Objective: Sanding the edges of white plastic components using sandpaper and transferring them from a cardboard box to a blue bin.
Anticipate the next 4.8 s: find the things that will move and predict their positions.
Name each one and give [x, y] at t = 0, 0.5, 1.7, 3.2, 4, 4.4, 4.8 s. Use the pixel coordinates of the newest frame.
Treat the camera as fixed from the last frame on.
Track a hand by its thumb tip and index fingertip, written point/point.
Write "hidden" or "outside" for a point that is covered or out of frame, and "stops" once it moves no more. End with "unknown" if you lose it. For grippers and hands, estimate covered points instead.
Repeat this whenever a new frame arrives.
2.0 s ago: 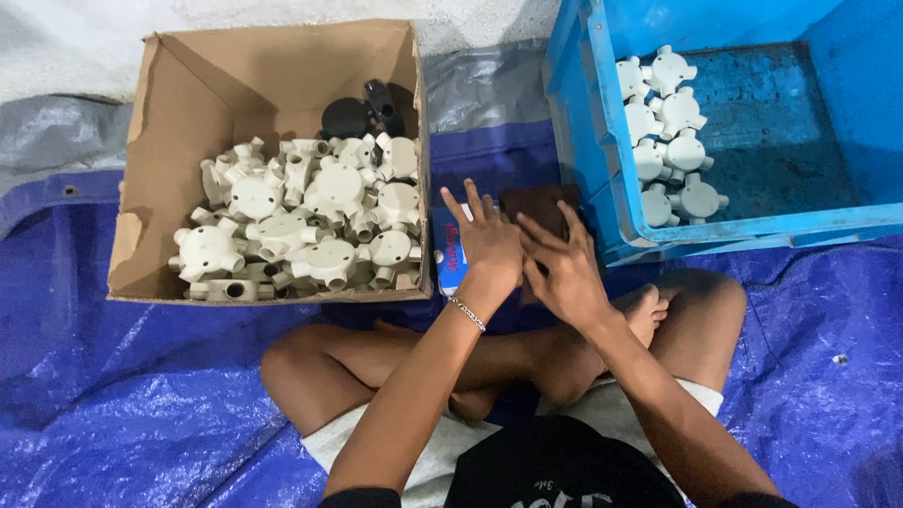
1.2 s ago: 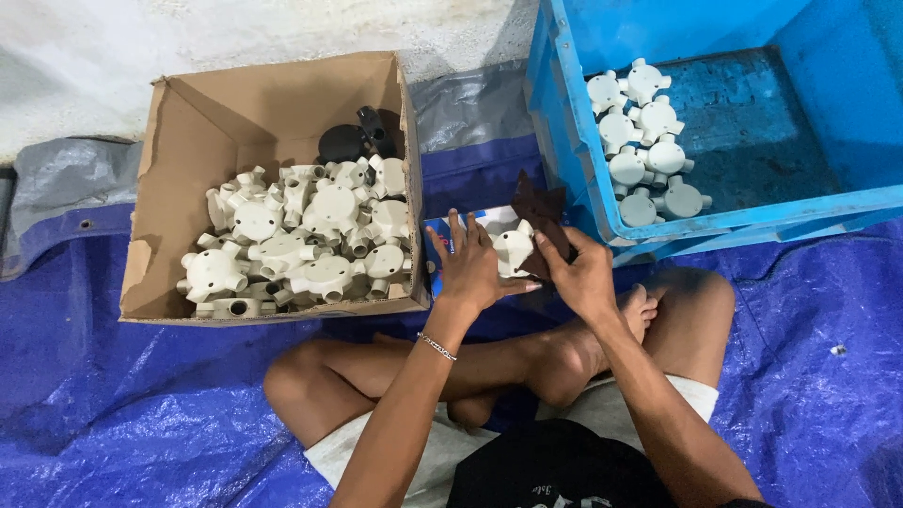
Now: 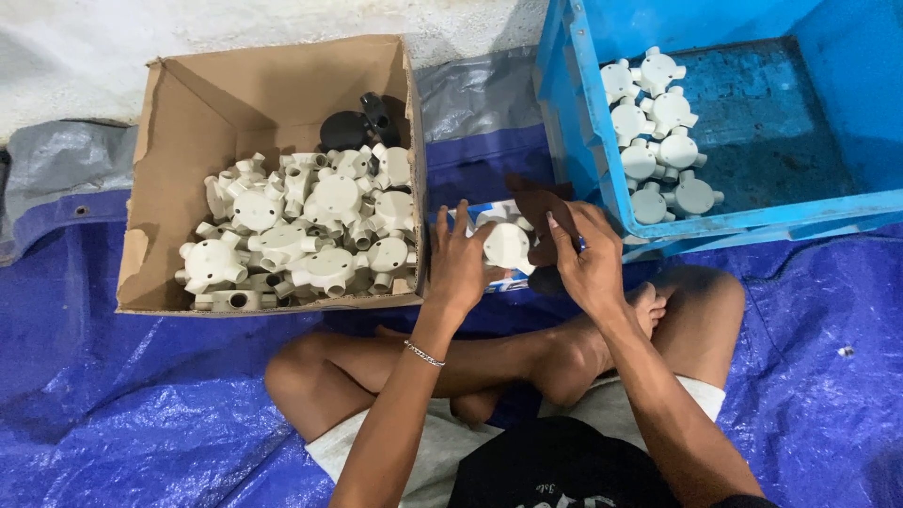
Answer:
dark brown sandpaper sheet: [540, 223] [522, 220] [513, 223] stops
left hand: [511, 273]/[490, 224] [502, 267]/[482, 213] [495, 265]/[475, 220] [483, 249]/[480, 232] [482, 248]/[480, 235] stops
right hand: [554, 218]/[545, 211] [500, 249]/[501, 234] [488, 266]/[493, 269] [496, 261]/[509, 271] [512, 267]/[521, 279] stops

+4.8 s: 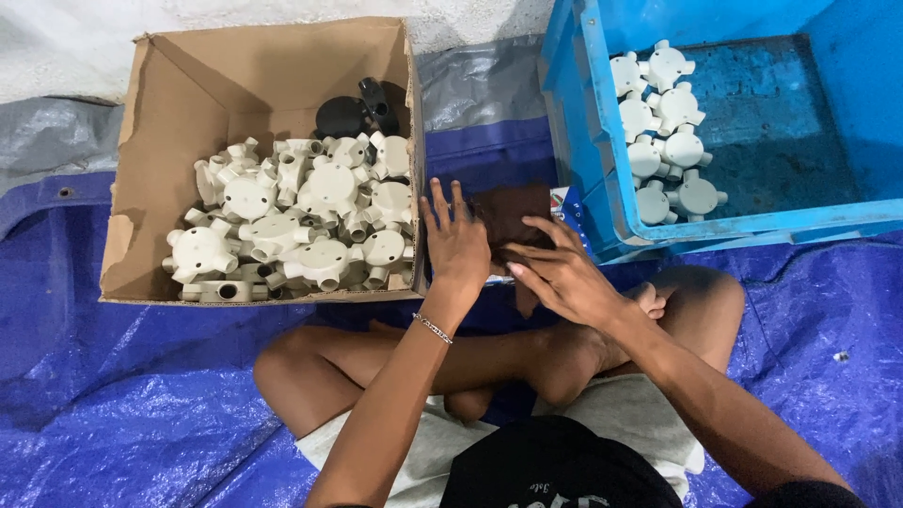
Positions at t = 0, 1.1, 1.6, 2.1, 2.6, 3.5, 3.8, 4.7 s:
dark brown sandpaper sheet: [511, 226] [512, 224] [526, 228] [515, 225] [526, 224] [532, 222] [531, 225] [540, 225]
left hand: [477, 245]/[474, 234] [481, 249]/[474, 231] [489, 259]/[478, 213] [513, 273]/[472, 239] [493, 259]/[476, 226] [486, 267]/[477, 222] [502, 285]/[476, 225] [512, 245]/[499, 222]
right hand: [510, 268]/[521, 281] [523, 278]/[528, 283] [530, 243]/[529, 259] [505, 275]/[517, 287] [520, 258]/[525, 259] [524, 234]/[525, 243] [540, 218]/[525, 229] [533, 257]/[523, 255]

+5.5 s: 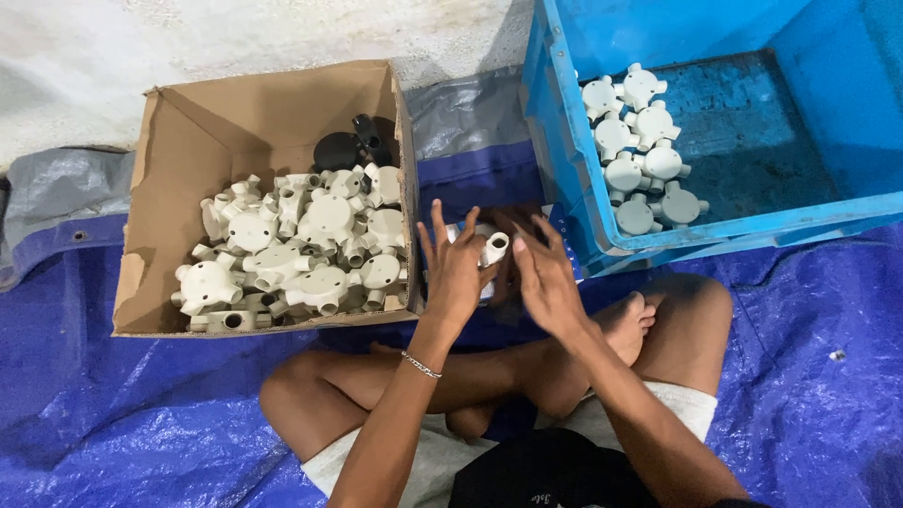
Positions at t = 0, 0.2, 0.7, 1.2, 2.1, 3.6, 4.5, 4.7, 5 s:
white plastic junction box: [491, 250] [493, 247] [491, 246] [490, 246] [491, 246] [497, 244] [510, 248] [502, 243] [509, 251]
right hand: [513, 240]/[496, 234] [522, 268]/[500, 253] [525, 258]/[504, 245] [519, 269]/[502, 253] [504, 269]/[496, 234] [536, 269]/[519, 233] [542, 237]/[518, 217] [543, 268]/[522, 239] [535, 229]/[510, 212]

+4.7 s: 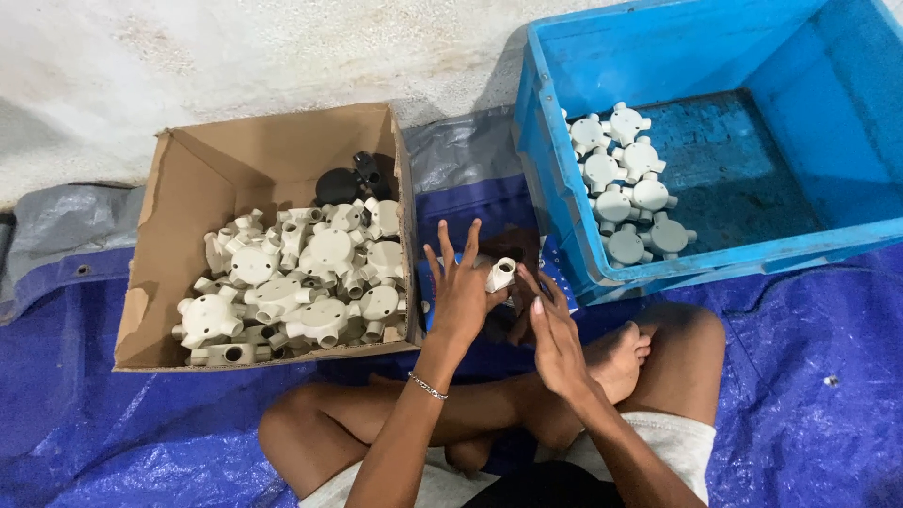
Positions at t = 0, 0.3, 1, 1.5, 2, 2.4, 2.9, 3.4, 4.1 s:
white plastic junction box: [499, 275] [507, 283] [502, 274] [501, 276] [500, 280] [489, 270] [490, 279] [478, 289] [484, 285]
dark brown sandpaper sheet: [519, 270] [521, 268] [523, 270] [533, 274] [527, 271] [546, 275] [531, 276] [510, 271] [505, 259]
left hand: [504, 289]/[490, 275] [508, 296]/[497, 276] [511, 294]/[492, 272] [496, 306]/[482, 269] [502, 299]/[486, 274] [494, 288]/[470, 268] [490, 294]/[476, 271] [483, 304]/[473, 275] [493, 290]/[479, 271]
right hand: [540, 301]/[519, 272] [531, 263]/[507, 246] [544, 293]/[521, 268] [564, 297]/[528, 324] [540, 273]/[517, 252] [590, 275]/[548, 315] [547, 285]/[532, 259] [477, 281]/[476, 256] [497, 271]/[496, 266]

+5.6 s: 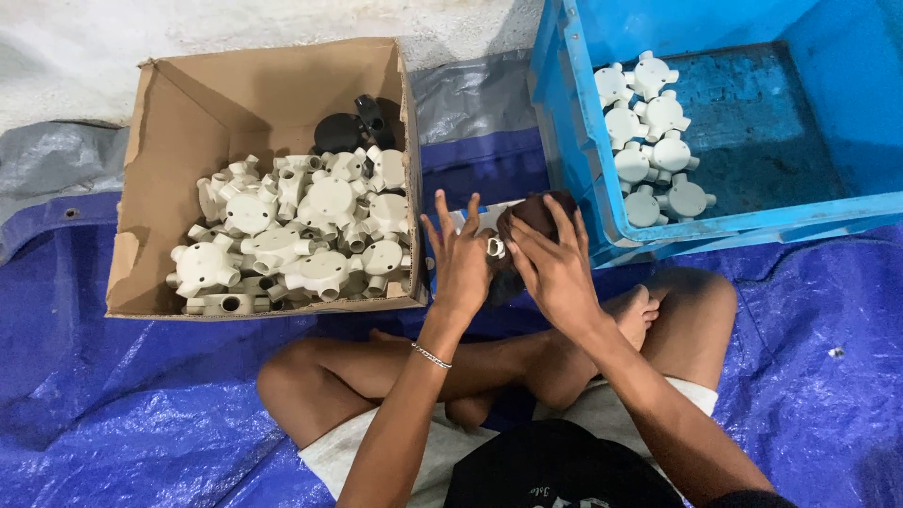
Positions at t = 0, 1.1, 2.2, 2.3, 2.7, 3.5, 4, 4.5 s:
dark brown sandpaper sheet: [531, 224] [545, 240] [534, 227] [537, 228] [537, 232] [543, 236] [540, 243] [546, 238]
left hand: [486, 261]/[490, 235] [506, 255]/[495, 234] [506, 261]/[492, 236] [507, 256]/[491, 231] [509, 262]/[493, 235] [514, 266]/[501, 236] [522, 263]/[507, 238] [519, 258]/[500, 232]
right hand: [511, 243]/[507, 228] [536, 262]/[526, 244] [499, 230]/[493, 220] [503, 240]/[499, 226] [516, 247]/[510, 231] [528, 232]/[519, 222] [541, 236]/[528, 220] [532, 263]/[527, 236]

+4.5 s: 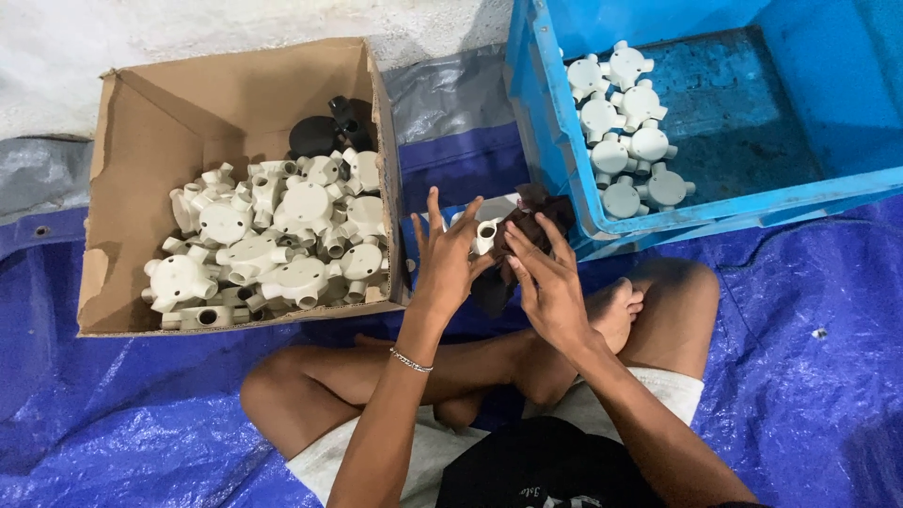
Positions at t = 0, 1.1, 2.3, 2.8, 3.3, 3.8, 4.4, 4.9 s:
dark brown sandpaper sheet: [525, 234] [543, 238] [502, 227] [503, 221] [513, 227] [522, 234] [517, 219] [522, 239]
left hand: [500, 255]/[481, 229] [495, 250]/[466, 231] [481, 246]/[471, 230] [469, 250]/[470, 224] [482, 253]/[479, 237] [496, 236]/[463, 223] [496, 245]/[475, 229] [489, 242]/[469, 228]
right hand: [512, 259]/[505, 233] [565, 234]/[552, 218] [490, 229]/[477, 214] [477, 243]/[474, 219] [491, 227]/[485, 211] [501, 256]/[490, 245] [509, 227]/[498, 215] [489, 257]/[489, 246]

